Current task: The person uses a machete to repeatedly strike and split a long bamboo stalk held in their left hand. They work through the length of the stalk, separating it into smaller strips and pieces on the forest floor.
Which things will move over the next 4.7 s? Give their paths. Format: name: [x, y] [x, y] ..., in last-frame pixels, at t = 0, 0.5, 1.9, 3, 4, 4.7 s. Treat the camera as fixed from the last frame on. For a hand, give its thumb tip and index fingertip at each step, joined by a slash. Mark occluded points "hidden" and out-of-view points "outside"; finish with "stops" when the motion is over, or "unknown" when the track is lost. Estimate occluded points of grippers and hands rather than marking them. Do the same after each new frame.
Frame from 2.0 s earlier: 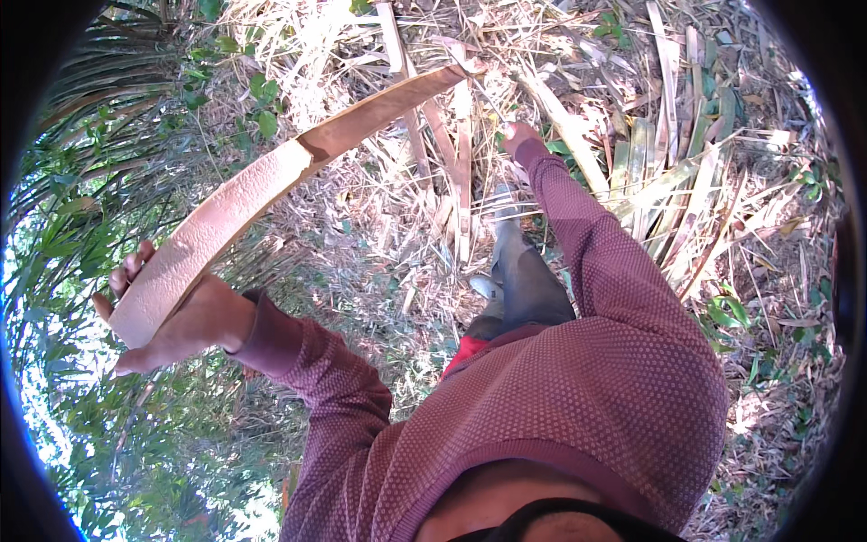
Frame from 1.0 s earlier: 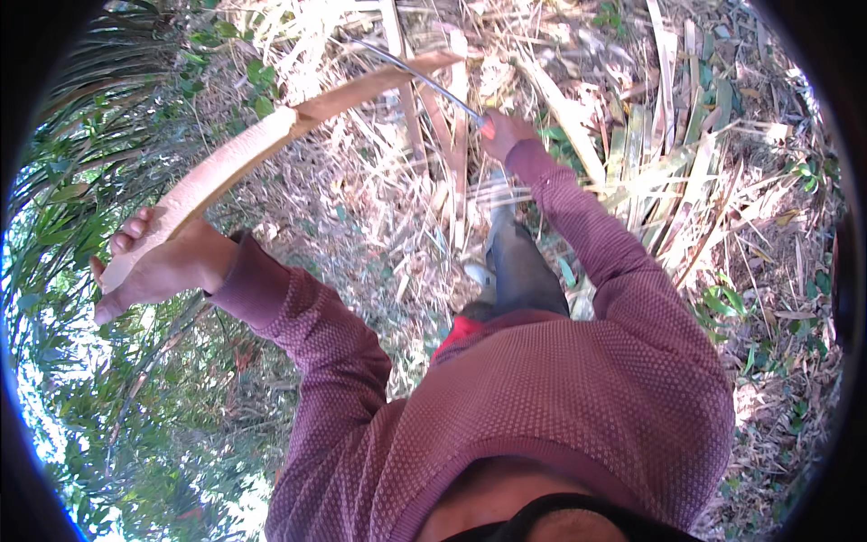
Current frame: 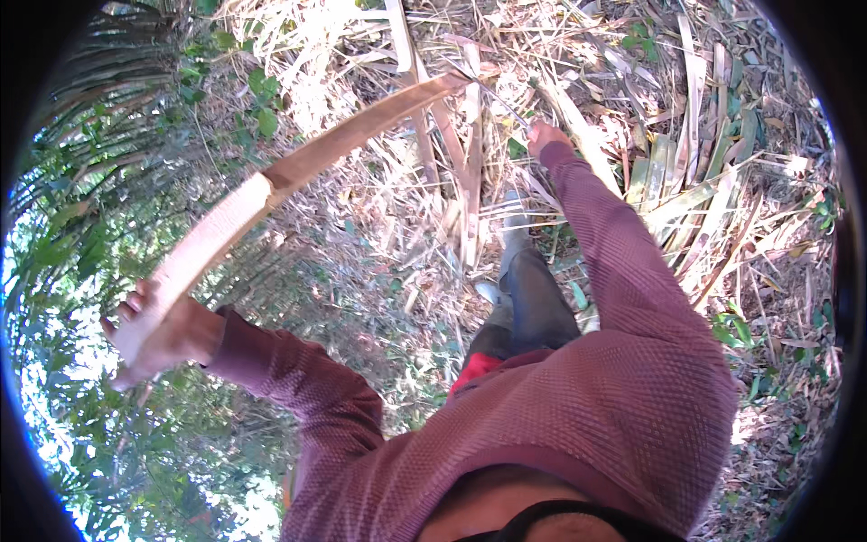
machete with orange handle: [499, 102] [490, 97] [516, 102] [512, 142] [744, 150] [572, 237]
long split bamboo strip: [291, 171] [300, 171] [307, 170] [221, 301] [242, 359] [282, 290]
left hand: [122, 395]/[107, 313] [127, 387]/[117, 314] [123, 374]/[117, 316] [155, 505]/[125, 460] [233, 504]/[207, 487] [198, 383]/[198, 316]
right hand: [528, 140]/[534, 133] [520, 137]/[524, 127] [533, 136]/[544, 123] [534, 194]/[541, 169] [689, 228]/[689, 214] [568, 292]/[572, 290]

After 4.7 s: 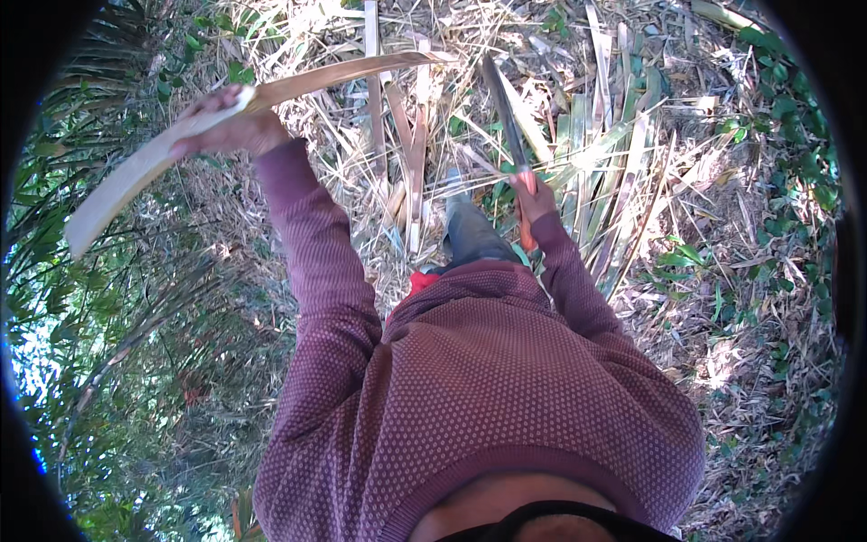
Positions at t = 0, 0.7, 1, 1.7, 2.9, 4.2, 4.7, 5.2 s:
machete with orange handle: [509, 133] [549, 42] [456, 101] [459, 99] [464, 115] [403, 102] [443, 92] [488, 109]
long split bamboo strip: [291, 88] [312, 63] [338, 49] [336, 55] [319, 96] [218, 234] [228, 239] [346, 160]
left hand: [169, 164]/[200, 112] [200, 103]/[220, 71] [217, 99]/[241, 44] [217, 119]/[235, 58] [177, 151]/[205, 91] [141, 419]/[135, 355] [144, 432]/[141, 381] [229, 318]/[234, 292]
right hand: [513, 180]/[516, 185] [536, 80]/[546, 80] [464, 132]/[471, 120] [470, 125]/[473, 117] [479, 130]/[484, 129] [452, 150]/[455, 135] [499, 141]/[502, 123] [479, 150]/[466, 136]

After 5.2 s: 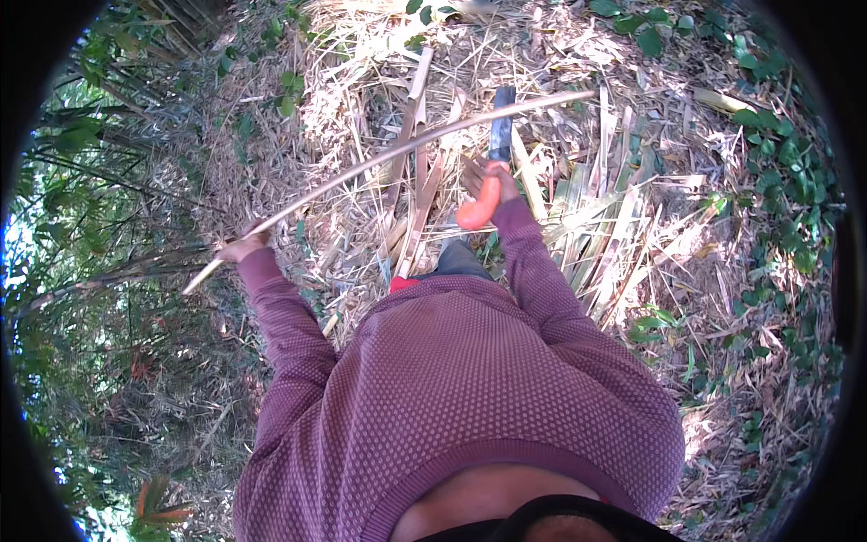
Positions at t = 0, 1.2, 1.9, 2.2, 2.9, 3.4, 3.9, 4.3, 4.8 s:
machete with orange handle: [500, 141] [482, 49] [531, 177] [511, 119] [420, 97] [461, 122] [491, 125] [492, 121] [495, 118]
long split bamboo strip: [373, 161] [408, 100] [441, 11] [439, 22] [391, 48] [384, 47] [369, 59] [369, 58] [375, 54]
left hand: [218, 260]/[233, 238] outside outside outside [248, 12]/[254, 10] [239, 13]/[244, 12] [223, 23]/[232, 28] [226, 8]/[233, 15] [247, 35]/[257, 23]
right hand: [486, 172]/[478, 162] [434, 114]/[436, 100] [513, 228]/[521, 225] [505, 175]/[514, 164] [444, 149]/[452, 133] [468, 152]/[470, 139] [489, 148]/[492, 143] [499, 144]/[502, 136] [509, 133]/[518, 132]

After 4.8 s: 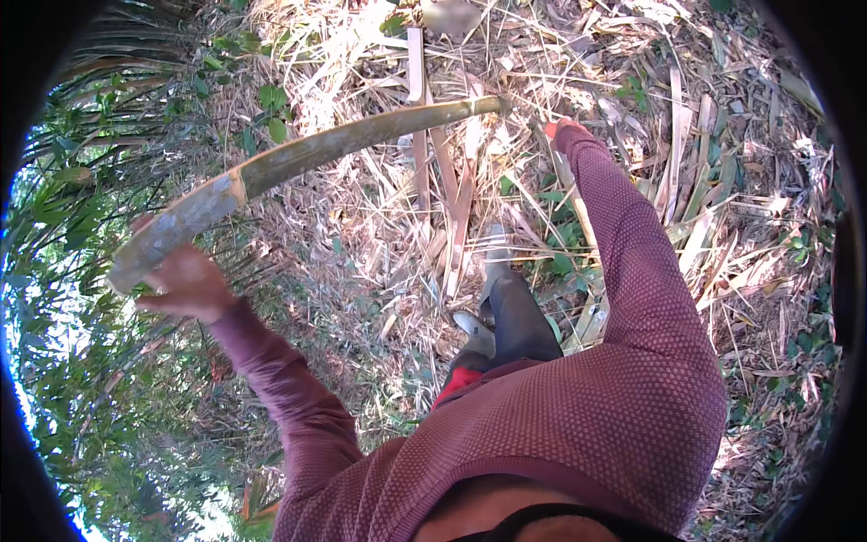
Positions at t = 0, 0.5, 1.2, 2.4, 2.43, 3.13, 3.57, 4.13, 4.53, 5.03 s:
machete with orange handle: [528, 115] [506, 140] [508, 167] [341, 283] [334, 287] [382, 256] [400, 267] [499, 262] [430, 319] [319, 353]
long split bamboo strip: [309, 152] [245, 250] [241, 392] [223, 423] [225, 423] [227, 419] [237, 400] [222, 398] [211, 439] [218, 487]
left hand: [134, 310]/[132, 237] [149, 347]/[152, 301] [181, 513]/[173, 493] [204, 510]/[193, 482] [205, 511]/[194, 483] [201, 499]/[190, 467] [196, 472]/[190, 443] [198, 476]/[189, 449] [190, 499]/[181, 469] [212, 516]/[197, 514]
right hand: [550, 137]/[562, 130] [528, 183]/[536, 171] [529, 205]/[533, 193] [422, 324]/[421, 298] [420, 321]/[419, 294] [461, 293]/[460, 274] [467, 299]/[466, 276] [508, 298]/[520, 294] [456, 358]/[456, 335] [388, 384]/[384, 361]

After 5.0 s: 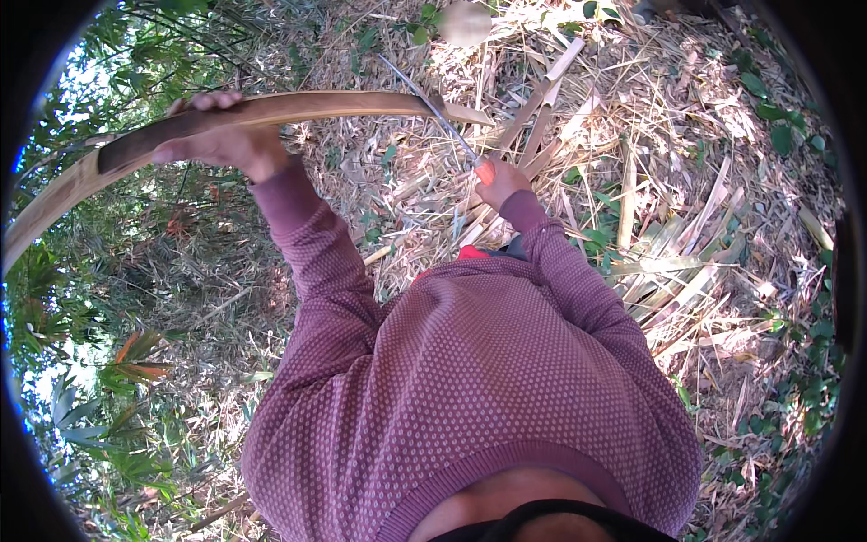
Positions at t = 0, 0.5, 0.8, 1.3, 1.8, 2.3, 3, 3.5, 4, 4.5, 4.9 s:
machete with orange handle: [442, 121] [396, 112] [388, 113] [485, 135] [491, 122] [482, 96] [522, 118] [508, 133] [535, 176] [589, 252] [591, 281]
long split bamboo strip: [244, 112] [255, 112] [262, 116] [280, 113] [308, 99] [306, 83] [273, 97] [284, 133] [288, 128] [330, 94] [518, 160]
left hand: [165, 163]/[186, 104] [184, 193]/[200, 102] [191, 199]/[204, 107] [183, 192]/[193, 117] [216, 160]/[236, 88] [200, 143]/[221, 80] [147, 198]/[168, 110] [129, 241]/[153, 159] [117, 269]/[133, 208] [142, 184]/[169, 142] [400, 39]/[415, 44]
right hand: [475, 186]/[483, 167] [469, 188]/[475, 170] [464, 187]/[470, 163] [499, 173]/[507, 164] [513, 169]/[520, 156] [505, 160]/[511, 149] [522, 168]/[520, 155] [534, 186]/[535, 172] [541, 217]/[547, 210] [569, 287]/[573, 292] [576, 282]/[598, 275]

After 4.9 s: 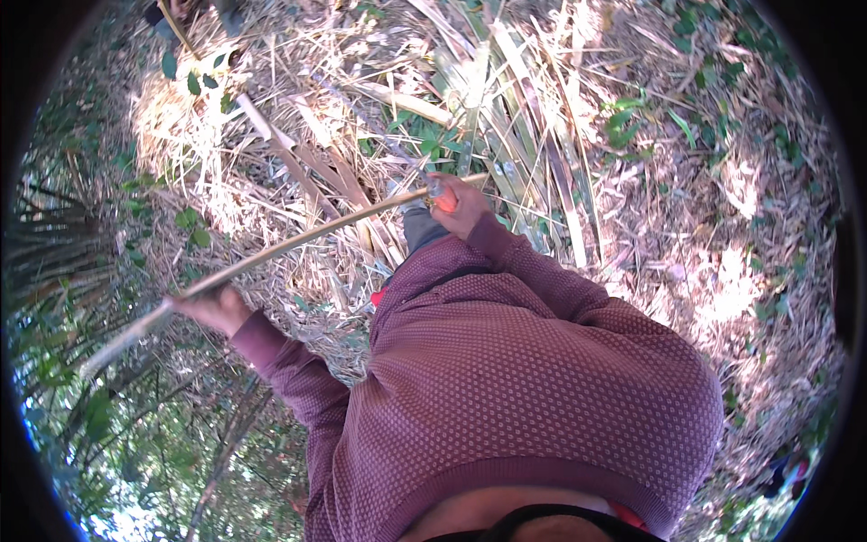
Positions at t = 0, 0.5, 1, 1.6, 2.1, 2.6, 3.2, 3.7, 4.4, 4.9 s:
machete with orange handle: [439, 192] [518, 206] [622, 173] [600, 204] [616, 186] [574, 194] [332, 82] [299, 80] [286, 86] [266, 183]
long split bamboo strip: [284, 247] [376, 129] [587, 142] [565, 164] [572, 137] [561, 157] hidden hidden hidden hidden
split bamboo strip: [345, 176] [345, 176] [345, 176] [345, 176] [345, 176] [345, 176] [345, 176] [345, 176] [289, 190] [276, 234]
left hand: [165, 317]/[177, 294] [364, 122]/[364, 117] [361, 396]/[398, 356] [403, 511]/[399, 532] [500, 476]/[496, 508] [399, 210]/[392, 193] [423, 322]/[423, 324] [444, 310]/[437, 315] [442, 307]/[436, 313] [274, 241]/[256, 237]
right hand: [432, 211]/[436, 182] [503, 221]/[513, 213] [596, 193]/[606, 209] [576, 226]/[583, 237] [593, 204]/[600, 213] [561, 195]/[572, 183] [348, 110]/[353, 106] [312, 94]/[315, 88] [308, 108]/[309, 102] [312, 210]/[309, 196]

